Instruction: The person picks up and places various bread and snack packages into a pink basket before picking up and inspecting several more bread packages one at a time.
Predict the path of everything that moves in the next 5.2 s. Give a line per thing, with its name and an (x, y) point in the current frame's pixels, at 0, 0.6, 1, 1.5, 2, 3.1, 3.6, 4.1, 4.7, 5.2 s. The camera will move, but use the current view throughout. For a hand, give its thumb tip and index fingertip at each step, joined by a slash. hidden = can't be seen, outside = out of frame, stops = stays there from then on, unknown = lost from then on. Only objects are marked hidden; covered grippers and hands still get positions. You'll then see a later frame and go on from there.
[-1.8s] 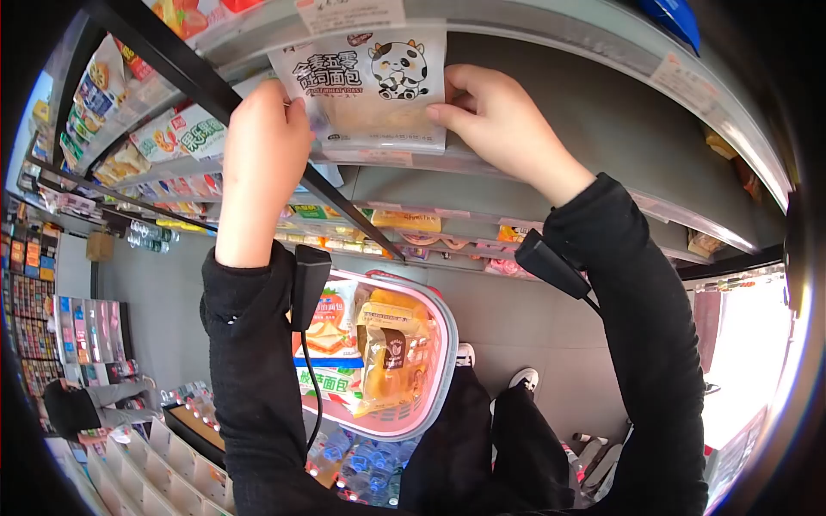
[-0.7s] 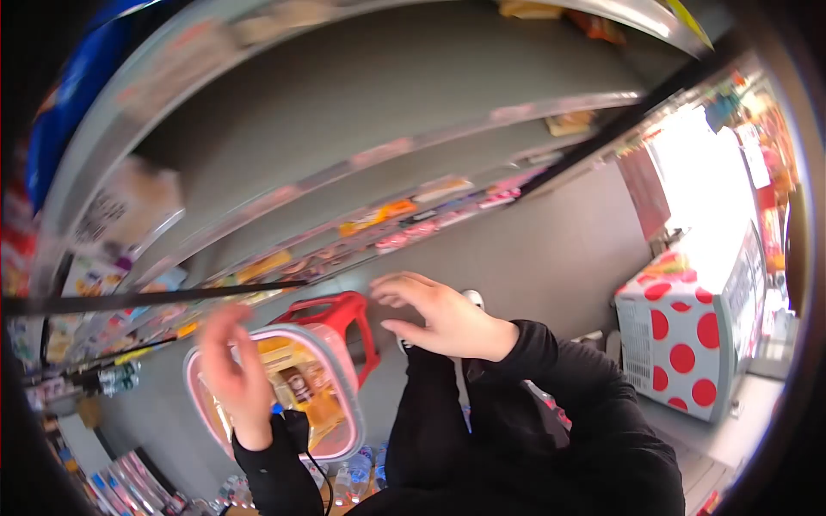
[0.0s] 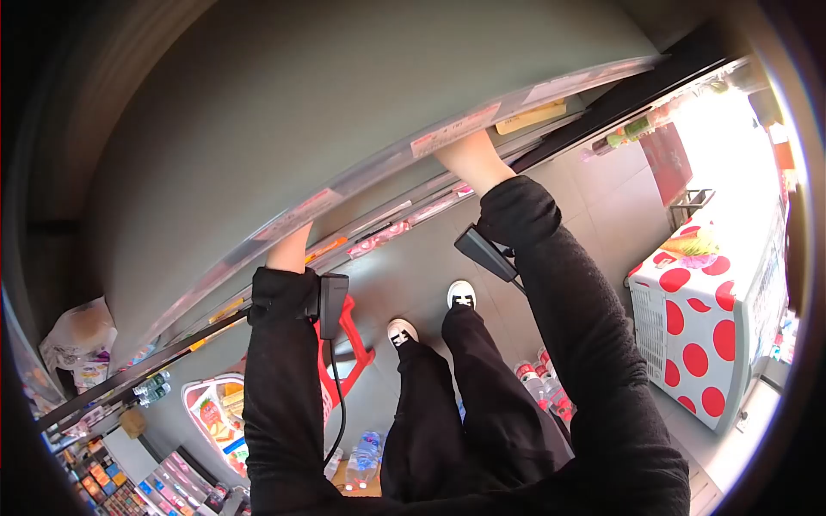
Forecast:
white toast packet with cow cartoon: hidden (369, 286) (267, 436) (134, 430) (119, 417) (97, 388) (87, 367) (91, 356) stops
left hand: (303, 175)/(293, 160) (323, 321)/(331, 309) (246, 464)/(250, 456) (140, 446)/(144, 445) (126, 429)/(130, 429) (100, 408)/(106, 408) (78, 382)/(82, 379) (100, 379)/(88, 370) (192, 477)/(183, 468) (218, 459)/(210, 456)
right hand: (428, 119)/(424, 112) (433, 303)/(425, 287) (325, 460)/(310, 448) (157, 450)/(148, 436) (136, 439)/(130, 426) (83, 337)/(80, 310) (90, 365)/(88, 345) (101, 361)/(78, 321) (169, 441)/(134, 425) (244, 453)/(238, 433)

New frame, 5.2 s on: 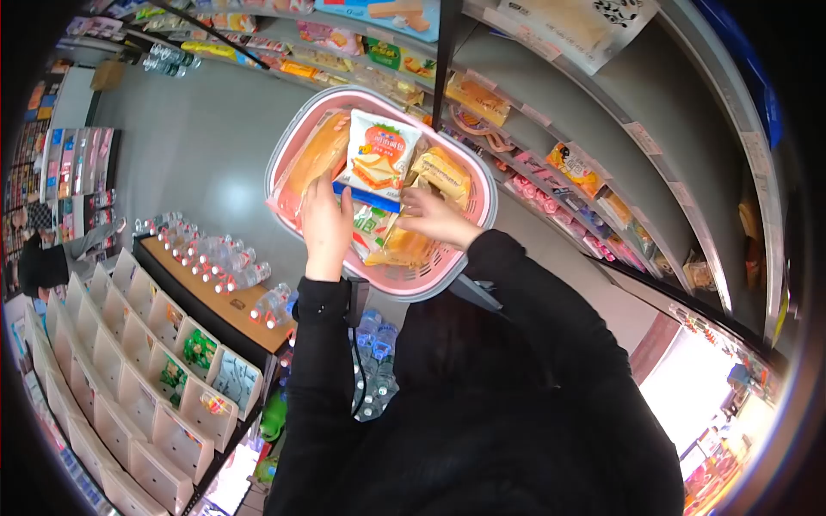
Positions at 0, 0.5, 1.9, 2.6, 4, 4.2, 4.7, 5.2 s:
white and blue sandwich bread packet: (378, 160) (382, 182) (650, 324) (615, 281) (579, 260) (600, 271) (692, 282) (725, 213)
left hand: (344, 190)/(331, 174) (349, 167)/(351, 180) (622, 329)/(624, 281) (587, 302)/(586, 250) (564, 267)/(558, 241) (589, 278)/(585, 253) (692, 296)/(692, 269) (733, 215)/(728, 199)
right hand: (401, 220)/(403, 195) (387, 211)/(393, 203) (643, 367)/(644, 307) (614, 331)/(620, 275) (580, 294)/(578, 270) (601, 305)/(600, 282) (688, 320)/(692, 298) (737, 243)/(735, 234)

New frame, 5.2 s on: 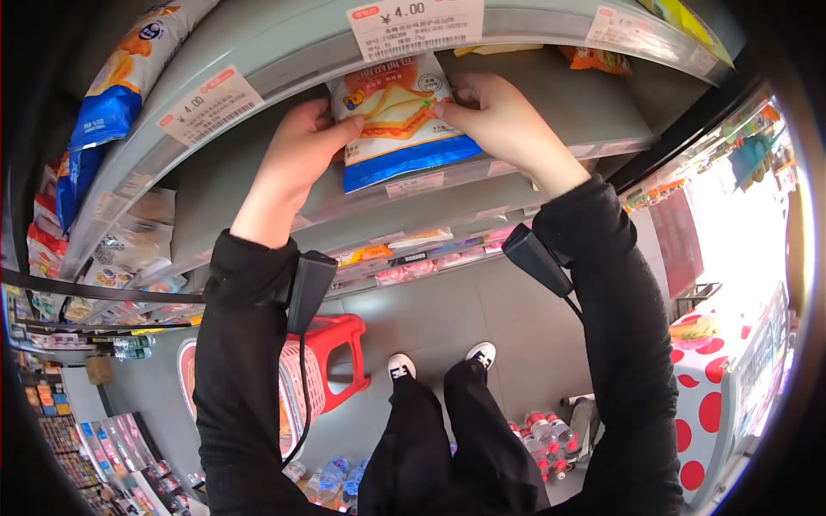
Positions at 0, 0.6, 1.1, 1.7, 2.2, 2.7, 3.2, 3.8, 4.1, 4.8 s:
pizza bread packet with green lettering: (226, 395) (226, 395) (226, 395) (226, 395) (226, 395) (222, 388) (231, 390) (227, 396) (221, 403) (274, 366)
left hand: (361, 116)/(359, 108) (364, 124)/(341, 105) (301, 369)/(302, 347) (223, 406)/(219, 396) (196, 407)/(188, 398) (208, 402)/(204, 394) (217, 394)/(207, 388) (205, 394)/(214, 391) (198, 406)/(207, 405) (221, 381)/(236, 370)
right hand: (439, 107)/(447, 98) (458, 132)/(466, 115) (440, 321)/(439, 300) (251, 420)/(245, 403) (224, 399)/(217, 380) (242, 405)/(236, 392) (240, 424)/(241, 406) (237, 419)/(242, 403) (232, 426)/(234, 407) (289, 389)/(293, 383)

